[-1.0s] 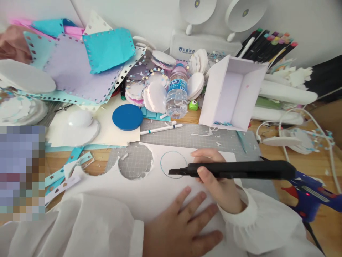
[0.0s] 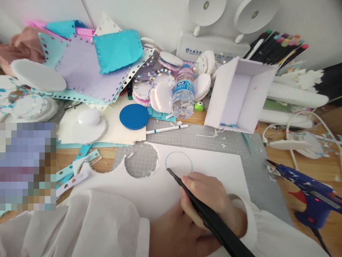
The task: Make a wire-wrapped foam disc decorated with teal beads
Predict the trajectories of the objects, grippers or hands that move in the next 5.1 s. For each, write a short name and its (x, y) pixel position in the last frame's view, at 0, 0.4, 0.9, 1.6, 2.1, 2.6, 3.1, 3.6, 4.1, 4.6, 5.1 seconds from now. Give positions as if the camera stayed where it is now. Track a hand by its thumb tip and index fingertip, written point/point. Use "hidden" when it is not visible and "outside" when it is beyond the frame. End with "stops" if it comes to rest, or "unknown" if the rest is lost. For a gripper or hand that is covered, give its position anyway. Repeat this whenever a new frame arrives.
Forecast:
black utility knife: (211, 220) (217, 219) (207, 217) (238, 215) (243, 199) (246, 207) (219, 216) (205, 222) (248, 234) outside (241, 190)
left hand: (205, 232)/(219, 224) (205, 242)/(225, 239) (205, 244)/(221, 235) (210, 243)/(228, 239) (209, 244)/(229, 240) (212, 249)/(227, 241) (209, 245)/(221, 238) (208, 243)/(213, 225) (205, 254)/(229, 242) outside/(241, 239) outside/(233, 234)
right hand: (181, 190)/(183, 196) (182, 193)/(188, 198) (178, 190)/(177, 187) (198, 193)/(188, 194) (202, 189)/(192, 185) (207, 182)/(207, 176) (183, 183)/(180, 176) (182, 194)/(173, 190) (198, 191)/(195, 187) (258, 207)/(260, 188) (191, 166)/(199, 177)

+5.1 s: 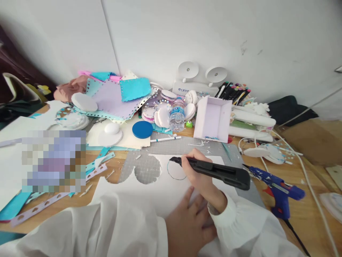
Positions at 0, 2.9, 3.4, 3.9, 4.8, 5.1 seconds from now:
black utility knife: (214, 171) (191, 194) hidden hidden (207, 148) (203, 145)
right hand: (182, 158)/(189, 166) (177, 174)/(173, 174) unknown

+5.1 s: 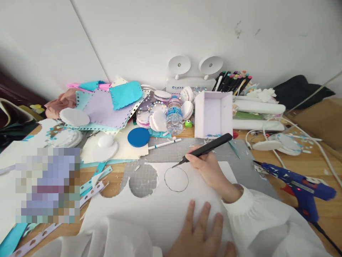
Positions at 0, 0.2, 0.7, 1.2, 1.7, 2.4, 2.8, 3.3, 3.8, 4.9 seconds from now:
black utility knife: (206, 148) (207, 150) (208, 152) (219, 160) (224, 174) (231, 185) (249, 189) (248, 206) (237, 220) (206, 148)
left hand: (224, 242)/(235, 237) (224, 245)/(230, 237) (227, 243)/(232, 238) (225, 250)/(233, 239) (229, 256)/(234, 241) outside/(237, 244) outside/(236, 245) outside/(237, 245) outside/(237, 244) (226, 253)/(238, 242)
right hand: (185, 154)/(189, 157) (186, 154)/(191, 160) (186, 156)/(194, 164) (191, 157)/(204, 167) (196, 169)/(191, 168) (200, 171)/(198, 175) (210, 170)/(205, 171) (207, 179)/(200, 179) (201, 190)/(199, 193) (182, 155)/(180, 153)

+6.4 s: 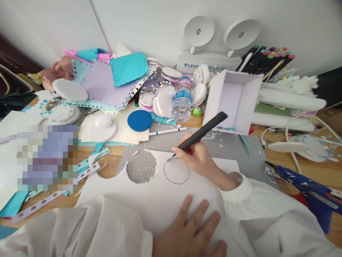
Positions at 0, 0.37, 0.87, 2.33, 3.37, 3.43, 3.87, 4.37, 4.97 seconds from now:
black utility knife: (200, 133) (203, 133) (202, 132) hidden (238, 176) (237, 179) (250, 183) (260, 183) (268, 180)
large white foam sheet with round holes: (161, 208) (161, 208) (161, 208) (161, 208) (160, 208) (160, 207) (160, 208) (160, 210) (161, 227)
left hand: (217, 250)/(230, 241) (218, 252)/(230, 240) (219, 245)/(225, 229) (217, 248)/(230, 241) (174, 165)/(164, 157) (173, 165)/(162, 159) (171, 164)/(164, 163) (171, 163)/(168, 166) (159, 156)/(156, 150)
right hand: (174, 148)/(183, 150) (177, 144)/(186, 148) (181, 142)/(190, 137) unknown

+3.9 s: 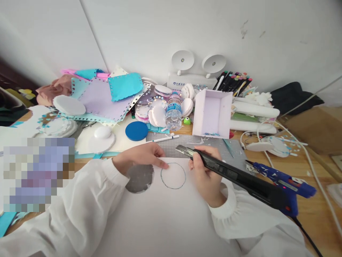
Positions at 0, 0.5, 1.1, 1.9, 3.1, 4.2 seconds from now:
black utility knife: (232, 175) (239, 173) (245, 170) (281, 191) (269, 184) (256, 181)
large white foam sheet with round holes: (161, 211) (162, 212) (164, 228) (165, 232) (167, 231) (166, 225)
left hand: (169, 168)/(163, 168) (169, 166)/(166, 170) (159, 160)/(154, 156) (167, 184)/(157, 180) (170, 199)/(164, 188) (170, 188)/(155, 176)
right hand: (195, 155)/(197, 150) (202, 153)/(202, 149) (211, 152)/(210, 150) (233, 162)/(232, 159) (223, 161)/(222, 159) (214, 161)/(213, 158)

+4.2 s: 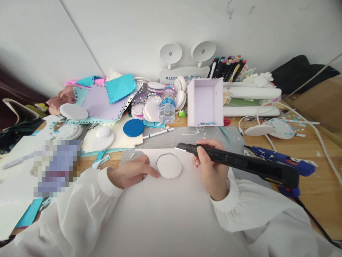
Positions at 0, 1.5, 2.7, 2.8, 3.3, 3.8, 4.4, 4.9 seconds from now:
black utility knife: (238, 161) (229, 160) (219, 153) (216, 152) (204, 147) (192, 176) (176, 170) (176, 170)
large white foam sheet with round holes: (159, 207) (164, 202) (145, 245) (142, 249) (126, 253) (138, 228) stops
white foam disc with teal outline: (169, 166) (159, 153) (64, 183) (29, 195) (100, 212) (144, 193) stops
left hand: (162, 175)/(149, 166) (155, 153)/(159, 149) (62, 184)/(62, 180) (40, 200)/(32, 195) (97, 216)/(105, 184) (144, 199)/(151, 173) (130, 144)/(169, 143) (117, 149)/(155, 144)
right hand: (199, 147)/(199, 145) (194, 151)/(196, 150) (192, 146)/(195, 145) (190, 144)/(192, 144) (181, 139)/(182, 138) (181, 158)/(173, 157) (146, 233)/(118, 212) (166, 174)/(159, 150)

